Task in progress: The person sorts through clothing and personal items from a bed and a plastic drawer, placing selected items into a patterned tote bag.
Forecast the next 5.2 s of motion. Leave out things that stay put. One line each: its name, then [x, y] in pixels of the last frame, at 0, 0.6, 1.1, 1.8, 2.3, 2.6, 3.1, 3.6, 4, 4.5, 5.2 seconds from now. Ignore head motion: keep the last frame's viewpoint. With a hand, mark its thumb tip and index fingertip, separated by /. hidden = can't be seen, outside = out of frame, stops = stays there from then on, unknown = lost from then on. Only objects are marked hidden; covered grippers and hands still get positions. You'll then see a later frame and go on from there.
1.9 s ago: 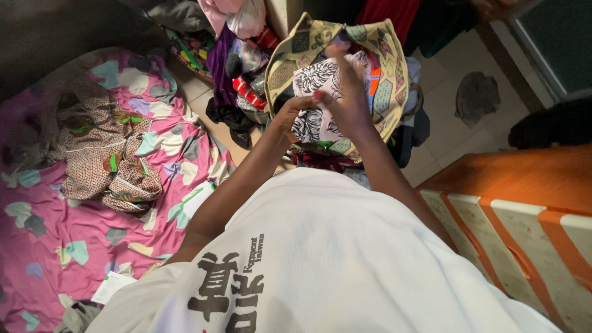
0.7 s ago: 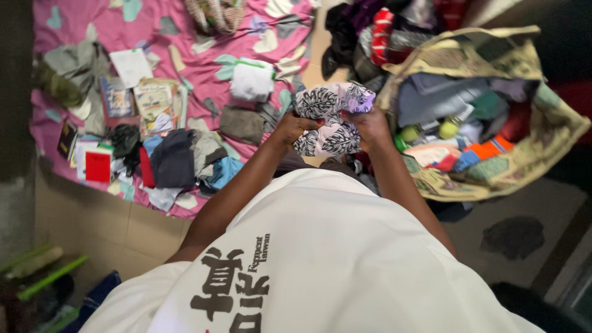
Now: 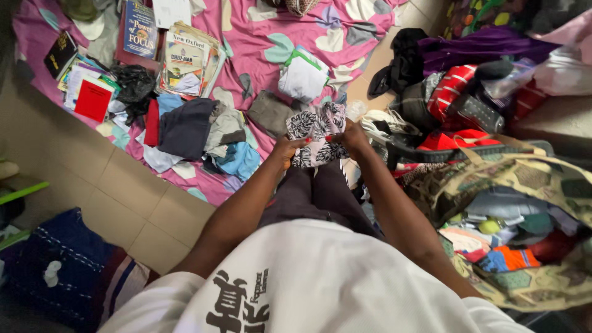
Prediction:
pale pink cloth with black leaf print: [316, 134] [311, 26] [307, 21] [369, 122] stops
roll-on bottle with lime-green cap: [440, 226] [440, 226] [440, 226] [440, 226] [440, 226] [440, 226] [440, 226] [448, 242] [454, 254] [448, 281] [457, 238]
roll-on bottle with lime-green cap: [493, 226] [493, 226] [493, 226] [493, 226] [493, 226] [493, 226] [493, 226] [493, 226] [493, 226] [493, 226] [496, 239]
left hand: [311, 140]/[311, 131] [315, 69]/[299, 70] [323, 43]/[310, 51] [310, 51]/[306, 56] [330, 151]/[337, 148] [340, 198]/[356, 193] [448, 289]/[451, 288] [480, 299]/[480, 294] [488, 293]/[489, 288] outside [475, 312]/[505, 304]
right hand: [330, 139]/[328, 120] [324, 46]/[323, 33] [318, 41]/[318, 17] [312, 67]/[311, 57] [338, 161]/[337, 149] [381, 229]/[381, 217] [470, 328]/[468, 315] [488, 282]/[489, 284] [492, 293]/[485, 289] outside/[478, 331] [527, 299]/[550, 312]

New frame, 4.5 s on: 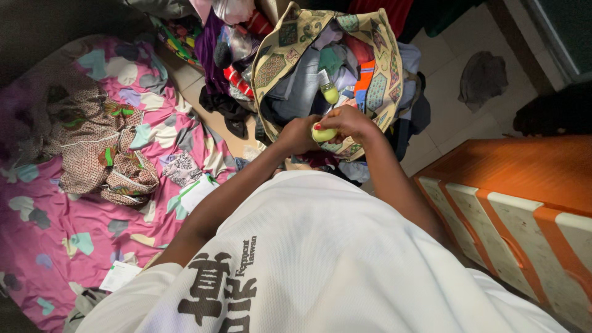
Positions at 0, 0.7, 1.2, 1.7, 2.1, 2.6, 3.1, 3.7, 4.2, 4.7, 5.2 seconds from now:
roll-on bottle with lime-green cap: [323, 133] [288, 121] [277, 101] [316, 94] [399, 136] [587, 185] outside outside outside outside outside
roll-on bottle with lime-green cap: [327, 89] [333, 82] [351, 91] [399, 116] [444, 164] outside outside outside outside outside outside
left hand: [317, 153]/[325, 121] [299, 130]/[297, 109] [289, 114]/[280, 98] [320, 128]/[324, 100] [400, 179]/[416, 161] outside outside unknown
right hand: [321, 126]/[322, 129] [332, 83]/[342, 70] [352, 98]/[355, 82] [419, 131]/[413, 119] [480, 211]/[472, 185] outside outside unknown

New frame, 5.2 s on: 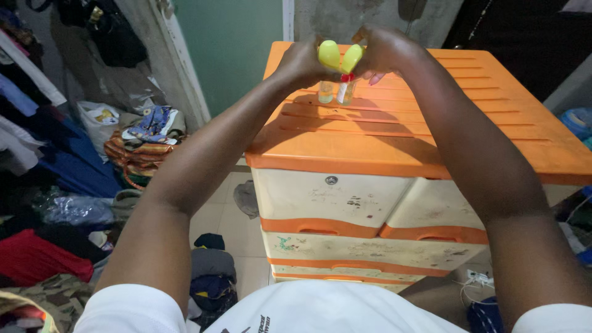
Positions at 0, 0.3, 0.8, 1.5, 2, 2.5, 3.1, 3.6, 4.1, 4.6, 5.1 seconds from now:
roll-on bottle with lime-green cap: [327, 70] [327, 68] [323, 62] [316, 67] [302, 115] hidden hidden hidden hidden hidden hidden
roll-on bottle with lime-green cap: [348, 74] [349, 71] [344, 64] [346, 71] [338, 119] hidden hidden hidden hidden hidden hidden
left hand: [344, 84]/[325, 53] [340, 74]/[319, 33] [325, 75]/[309, 32] [319, 71]/[306, 23] [266, 135]/[229, 95] outside outside outside outside outside outside
right hand: [351, 80]/[358, 40] [355, 80]/[359, 34] [353, 70]/[356, 27] [343, 74]/[349, 52] [338, 138]/[347, 93] outside outside outside outside outside outside

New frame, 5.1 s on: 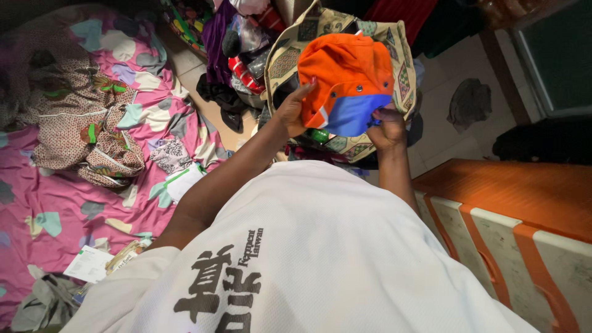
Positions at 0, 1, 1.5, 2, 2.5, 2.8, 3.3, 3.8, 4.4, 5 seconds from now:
orange and blue child's shirt: [346, 85] [386, 80] [379, 90] [361, 91] [347, 88] [330, 62] [296, 86] [318, 82] [345, 85] [346, 74]
left hand: [316, 86]/[326, 84] [333, 94]/[334, 66] [315, 89]/[315, 82] [310, 79]/[313, 77] [286, 69]/[293, 77] [282, 80]/[305, 78] [274, 78]/[298, 70] [269, 76]/[302, 68] [306, 96]/[314, 96] [294, 92]/[303, 91]
right hand: [376, 116]/[373, 86] [382, 86]/[353, 66] [393, 86]/[352, 69] [348, 95]/[353, 66] [353, 82]/[354, 60] [329, 105]/[325, 87] [365, 98]/[369, 71] [365, 73]/[348, 68] [376, 71]/[369, 70] [369, 84]/[373, 84]

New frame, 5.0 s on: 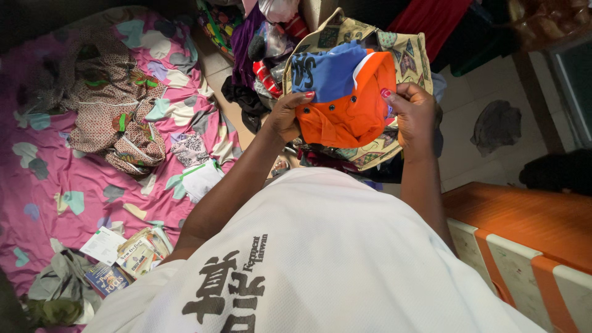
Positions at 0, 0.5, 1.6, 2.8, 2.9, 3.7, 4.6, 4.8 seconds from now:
orange and blue child's shirt: [342, 96] [323, 90] [340, 107] [199, 169] [198, 183] [189, 196] [207, 266] [207, 266]
left hand: [307, 97]/[317, 96] [303, 96]/[317, 89] [316, 112]/[327, 94] [181, 191]/[176, 185] [178, 199]/[173, 194] [188, 200]/[187, 205] [189, 185]/[192, 178] [220, 170]/[226, 160]
right hand: [384, 94]/[388, 94] [337, 164]/[338, 149] [367, 110]/[356, 97] [196, 155]/[184, 150] [188, 170]/[178, 168] [168, 200]/[155, 185] [201, 178]/[198, 176] [241, 155]/[237, 152]

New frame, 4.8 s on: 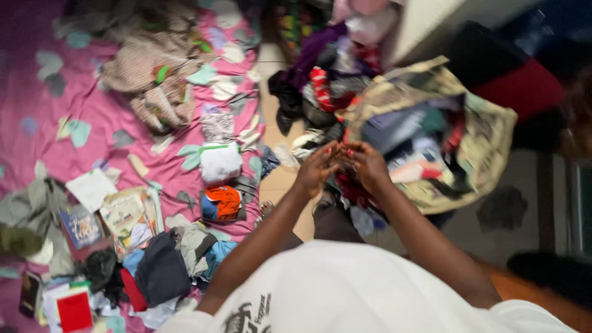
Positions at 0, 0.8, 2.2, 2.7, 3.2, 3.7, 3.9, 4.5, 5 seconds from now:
grey sweatpants with green and blue drawstring: [393, 127] [464, 178] [521, 256] [530, 290] [494, 226] [451, 201] [438, 190] [439, 182] [450, 199]
left hand: [326, 151]/[334, 144] [472, 206]/[472, 208] [463, 197]/[466, 200] [484, 242]/[470, 249] [461, 206]/[476, 199] [435, 203]/[448, 189] [422, 186]/[429, 173] [423, 181]/[426, 166] [436, 184]/[433, 141]
right hand: [351, 152]/[348, 145] [471, 202]/[471, 206] [549, 329]/[553, 307] outside [532, 326]/[538, 306] [486, 265]/[494, 258] [471, 255]/[484, 254] [461, 243]/[484, 224] [494, 267]/[520, 266]

